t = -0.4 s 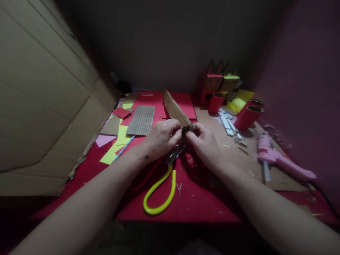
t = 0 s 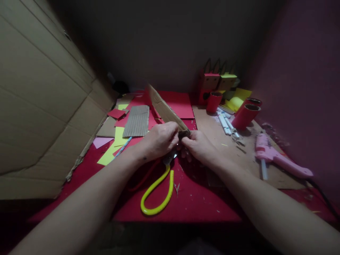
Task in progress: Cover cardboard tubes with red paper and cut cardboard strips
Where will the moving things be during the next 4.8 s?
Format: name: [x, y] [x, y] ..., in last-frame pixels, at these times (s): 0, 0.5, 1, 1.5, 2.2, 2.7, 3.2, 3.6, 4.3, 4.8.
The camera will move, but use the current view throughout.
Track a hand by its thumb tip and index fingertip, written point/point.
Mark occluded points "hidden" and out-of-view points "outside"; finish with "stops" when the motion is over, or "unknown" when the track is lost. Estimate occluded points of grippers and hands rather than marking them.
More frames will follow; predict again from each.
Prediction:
long brown cardboard strip: [167, 112] [172, 112] [179, 113] [180, 113] [183, 110] [183, 110] [183, 111] [185, 112] [182, 113] [182, 113]
left hand: [177, 135]/[176, 139] [181, 132]/[180, 134] [181, 132]/[178, 134] [181, 132]/[178, 133] [180, 135]/[189, 129] [183, 137]/[183, 134] [182, 132]/[181, 135] [183, 132]/[185, 127] [181, 135]/[181, 134] [190, 139]/[190, 132]
right hand: [182, 142]/[180, 148] [176, 140]/[176, 143] [178, 137]/[177, 136] [179, 137]/[175, 137] [179, 137]/[180, 128] [182, 137]/[182, 127] [180, 138]/[181, 128] [181, 136]/[180, 128] [183, 145]/[182, 137] [184, 138]/[183, 130]

